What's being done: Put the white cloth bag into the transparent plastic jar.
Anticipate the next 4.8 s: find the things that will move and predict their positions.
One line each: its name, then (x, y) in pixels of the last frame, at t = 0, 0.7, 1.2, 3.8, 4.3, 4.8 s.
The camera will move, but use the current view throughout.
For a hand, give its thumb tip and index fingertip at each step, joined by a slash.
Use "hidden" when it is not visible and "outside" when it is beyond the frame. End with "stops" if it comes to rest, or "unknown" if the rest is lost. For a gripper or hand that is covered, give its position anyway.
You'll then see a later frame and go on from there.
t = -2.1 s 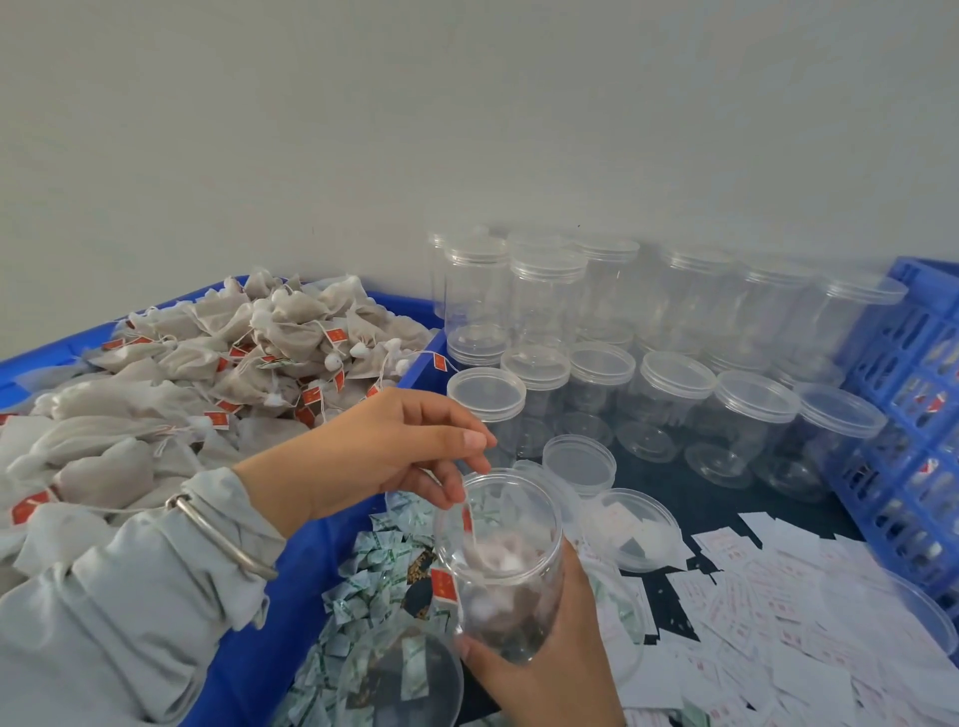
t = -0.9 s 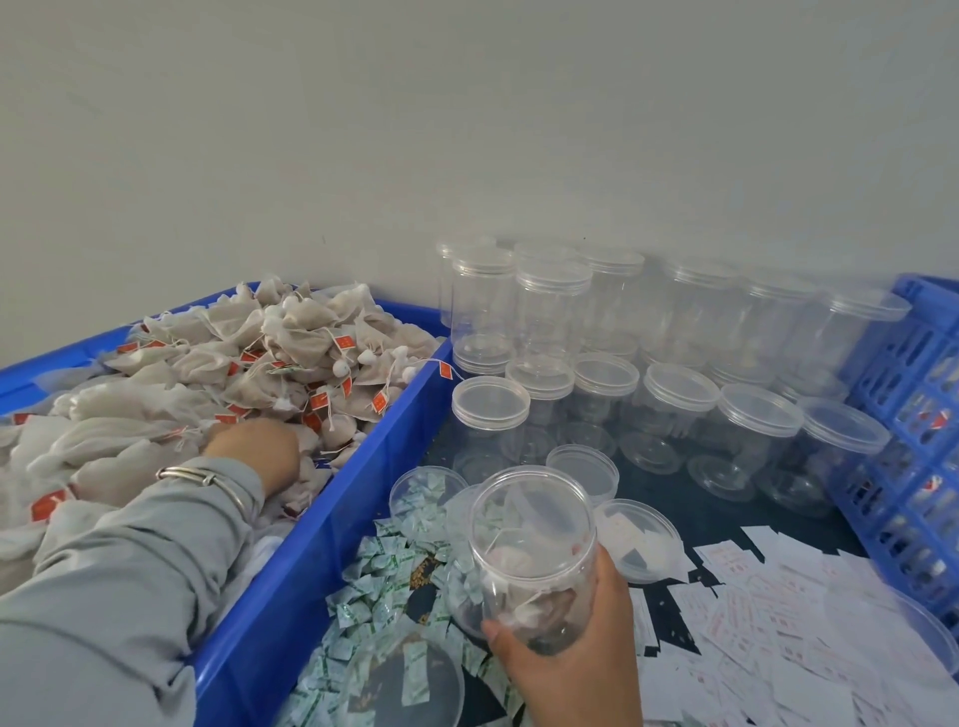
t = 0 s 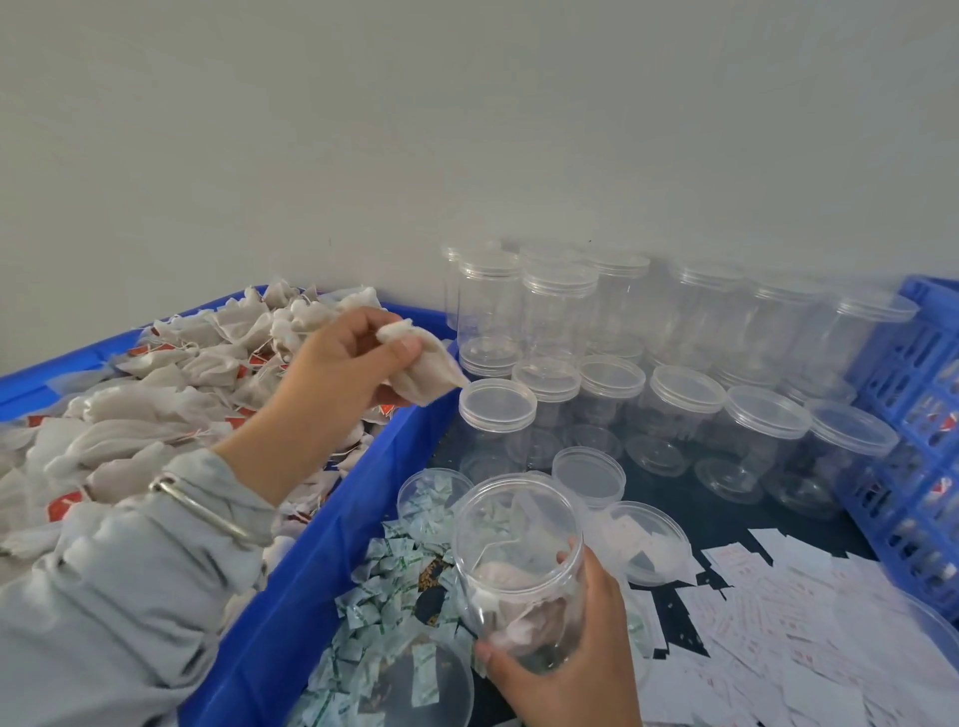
transparent plastic jar: (521, 571) (532, 568) (571, 559) hidden hidden hidden
white cloth bag: (421, 364) (530, 569) (547, 583) hidden hidden hidden
left hand: (411, 338)/(413, 334) (481, 422)/(490, 410) (319, 496)/(331, 461) unknown
right hand: (451, 675)/(541, 528) (469, 642)/(555, 542) (484, 654)/(568, 549) unknown

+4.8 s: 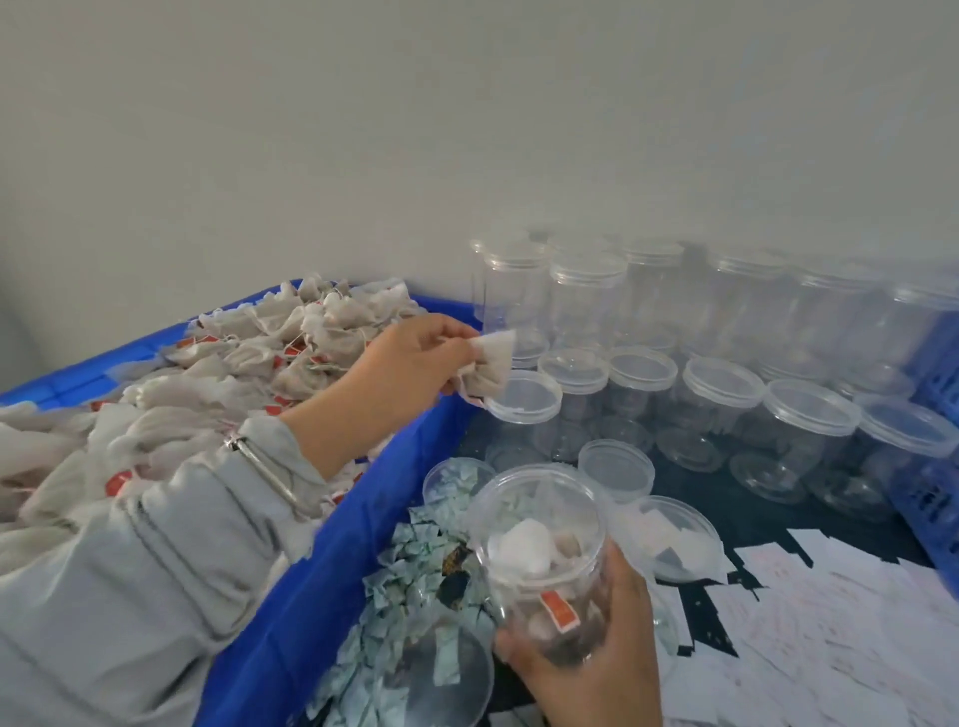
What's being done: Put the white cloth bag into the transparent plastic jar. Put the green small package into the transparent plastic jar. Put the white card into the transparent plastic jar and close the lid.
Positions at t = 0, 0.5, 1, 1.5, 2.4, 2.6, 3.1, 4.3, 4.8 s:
transparent plastic jar: hidden (608, 542) (516, 425) (519, 442) (567, 478) (589, 506) (585, 498) (619, 551) (594, 496)
white cloth bag: hidden (601, 510) (514, 400) (520, 416) (564, 451) (589, 492) (591, 469) (624, 535) hidden
green small package: hidden hidden hidden hidden (637, 418) (594, 449) (626, 472) hidden hidden
white card: hidden hidden hidden hidden hidden hidden (730, 610) (631, 497) (619, 448)

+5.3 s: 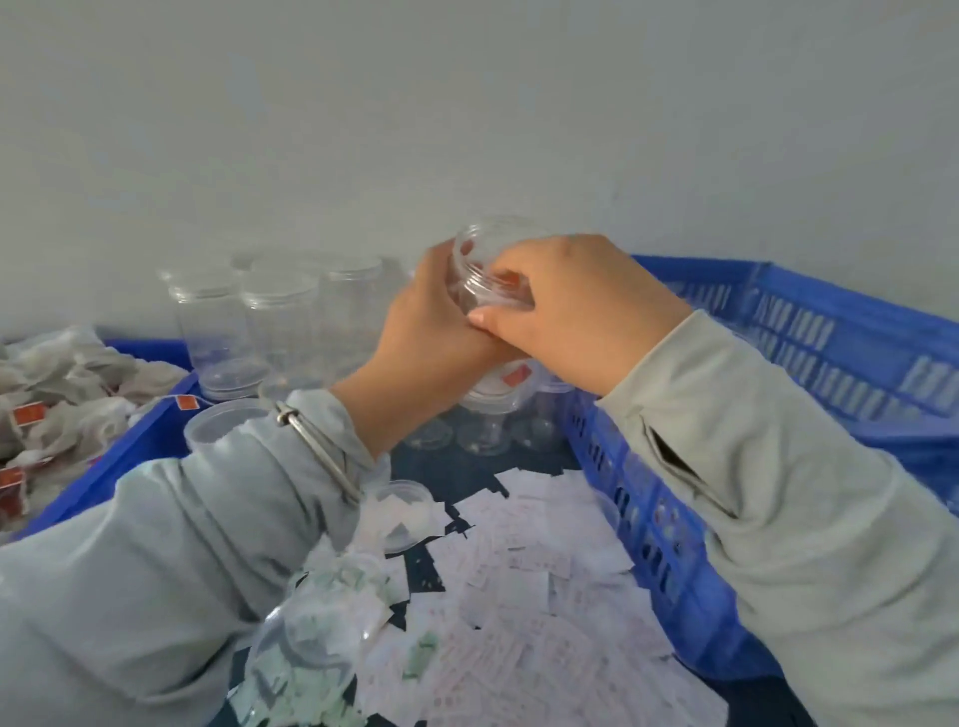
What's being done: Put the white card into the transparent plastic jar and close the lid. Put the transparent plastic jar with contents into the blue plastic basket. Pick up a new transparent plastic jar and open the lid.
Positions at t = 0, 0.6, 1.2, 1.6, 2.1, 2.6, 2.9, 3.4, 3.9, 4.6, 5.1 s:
transparent plastic jar: (499, 318) (869, 284) (805, 401) (799, 394) hidden hidden hidden hidden hidden hidden hidden
transparent plastic jar: (234, 442) hidden hidden hidden hidden (232, 455) (224, 451) (257, 480) (331, 492) (383, 502) (258, 555)
clear plastic jar lid: (231, 423) hidden hidden hidden hidden (225, 425) (213, 422) (215, 479) (248, 516) (280, 521) (280, 521)
left hand: (539, 332)/(490, 243) (925, 273)/(854, 242) (795, 409)/(774, 385) (788, 365)/(731, 380) (475, 321)/(493, 318) (119, 450)/(167, 435) (148, 471)/(164, 430) (219, 544)/(201, 419) (257, 481)/(262, 478) (209, 504)/(221, 478) outside
right hand: (460, 295)/(470, 268) (855, 224)/(869, 232) (778, 380)/(772, 392) (742, 334)/(822, 398) (505, 303)/(547, 343) (220, 472)/(271, 428) (177, 470)/(247, 433) (190, 534)/(225, 431) (283, 533)/(295, 473) (326, 554)/(394, 462) (168, 648)/(253, 495)

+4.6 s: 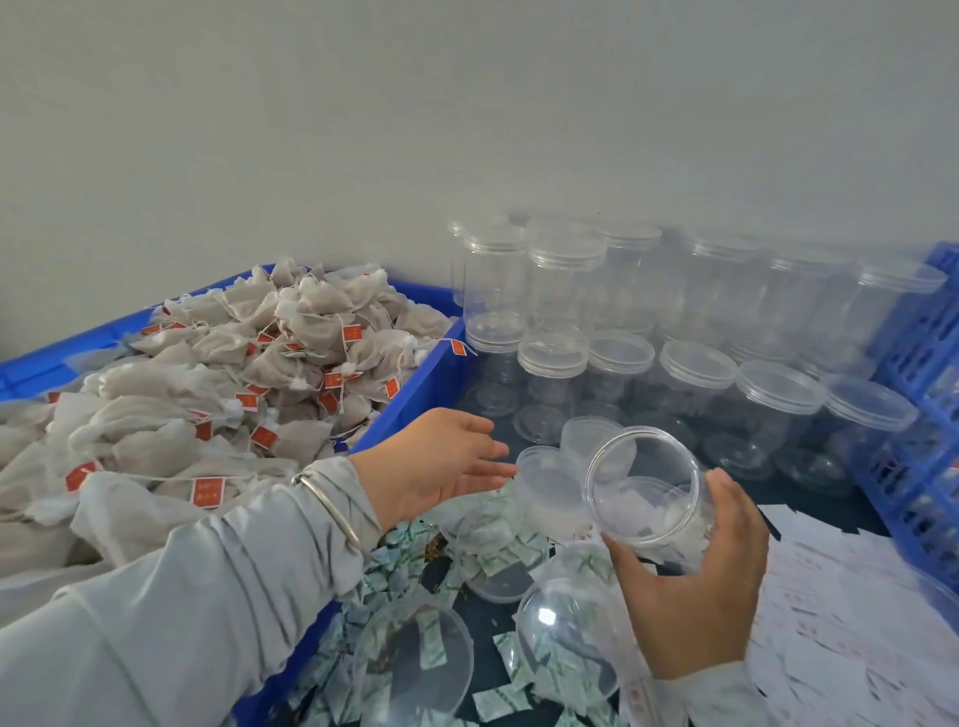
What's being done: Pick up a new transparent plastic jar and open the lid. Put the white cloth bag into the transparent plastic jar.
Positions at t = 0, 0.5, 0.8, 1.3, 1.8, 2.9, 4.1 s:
transparent plastic jar: (655, 502) (558, 527) (492, 534) (464, 571) (486, 569) (442, 521) (442, 514)
white cloth bag: hidden hidden hidden (379, 377) (475, 454) (425, 570) (440, 555)
white cloth bag: hidden hidden hidden hidden hidden (424, 346) (427, 443)
left hand: (499, 453)/(499, 429) (326, 392)/(334, 381) (313, 463)/(302, 455) (380, 374)/(362, 379) (473, 435)/(494, 405) (408, 359)/(416, 321) (439, 412)/(449, 397)
right hand: (593, 538)/(701, 468) (504, 596)/(586, 467) (459, 599)/(524, 486) (418, 683)/(487, 527) (442, 647)/(502, 517) (402, 566)/(454, 496) (382, 592)/(464, 489)

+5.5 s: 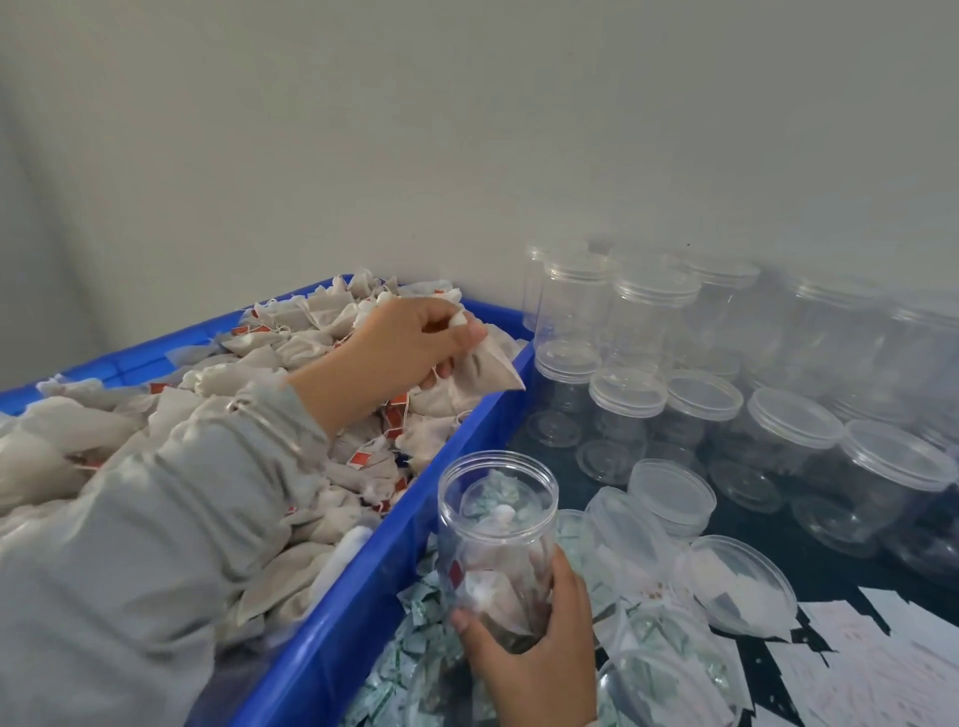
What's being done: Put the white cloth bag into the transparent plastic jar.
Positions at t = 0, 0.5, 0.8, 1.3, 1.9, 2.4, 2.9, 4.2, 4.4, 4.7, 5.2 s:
white cloth bag: (484, 361) (492, 507) (488, 561) (487, 563) (490, 564) (489, 561) (490, 569) hidden hidden hidden hidden
white cloth bag: hidden hidden hidden hidden (411, 439) (476, 398) (514, 490) (509, 560) stops
white cloth bag: hidden hidden hidden hidden hidden hidden hidden hidden (424, 428) (456, 367) (481, 429)
left hand: (485, 323)/(483, 351) (529, 463)/(506, 475) (414, 367)/(418, 377) (399, 469)/(413, 470) (400, 460)/(405, 452) (464, 388)/(463, 387) (489, 434)/(495, 470) (422, 472)/(417, 462) (435, 418)/(401, 431) (452, 365)/(447, 365) (469, 436)/(502, 417)
right hand: (434, 641)/(529, 523) (444, 636)/(532, 525) (441, 637)/(528, 537) (441, 638)/(525, 534) (445, 628)/(529, 534) (443, 632)/(524, 534) (447, 627)/(533, 536) (448, 624)/(522, 537) (445, 627)/(520, 537) (444, 625)/(514, 536) (452, 631)/(519, 534)

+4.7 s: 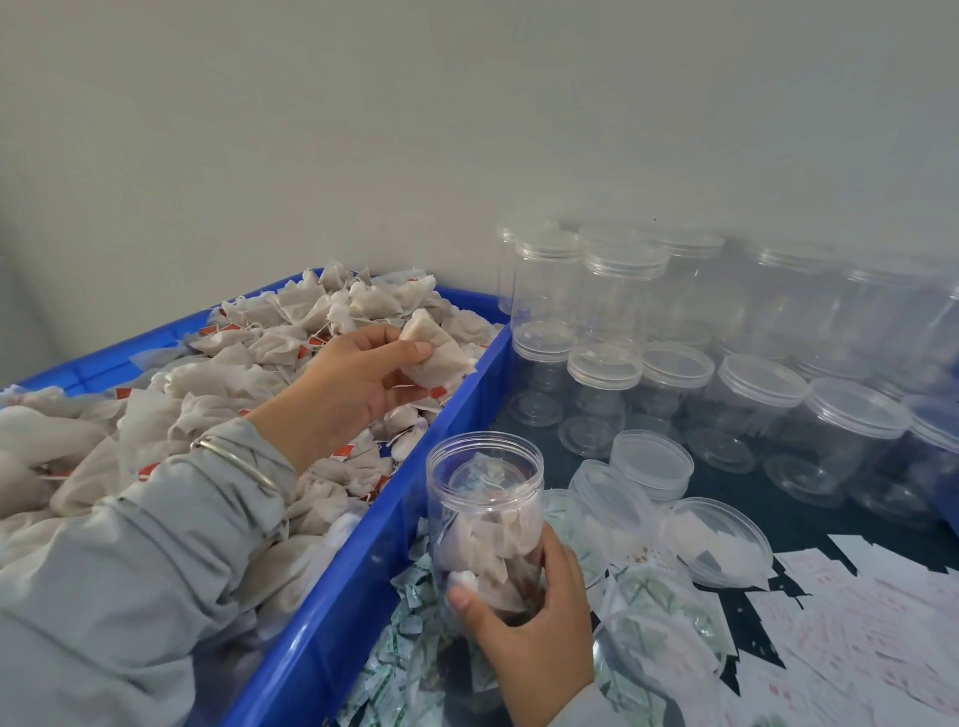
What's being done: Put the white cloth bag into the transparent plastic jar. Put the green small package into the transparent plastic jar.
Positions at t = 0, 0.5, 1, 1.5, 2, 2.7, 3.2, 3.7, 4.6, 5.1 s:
transparent plastic jar: (487, 529) (488, 529) (485, 528) (494, 524) (530, 514) (521, 436) (496, 410) (481, 402) (546, 487) (549, 477)
white cloth bag: (433, 351) (462, 407) (489, 519) (496, 510) (526, 503) (522, 420) (493, 400) (477, 392) hidden hidden
left hand: (429, 348)/(425, 349) (450, 415)/(482, 394) (444, 386)/(462, 390) (475, 417)/(463, 433) (526, 471)/(531, 405) (560, 444)/(528, 374) (546, 416)/(486, 341) (531, 394)/(468, 339) (593, 520)/(563, 415) (591, 496)/(542, 396)
right hand: (438, 604)/(501, 513) (446, 608)/(506, 510) (445, 612)/(513, 500) (450, 593)/(495, 504) (462, 568)/(512, 485) (601, 513)/(598, 495) (449, 578)/(441, 518) (495, 523)/(483, 520) (589, 373)/(579, 365) (817, 573)/(796, 554)

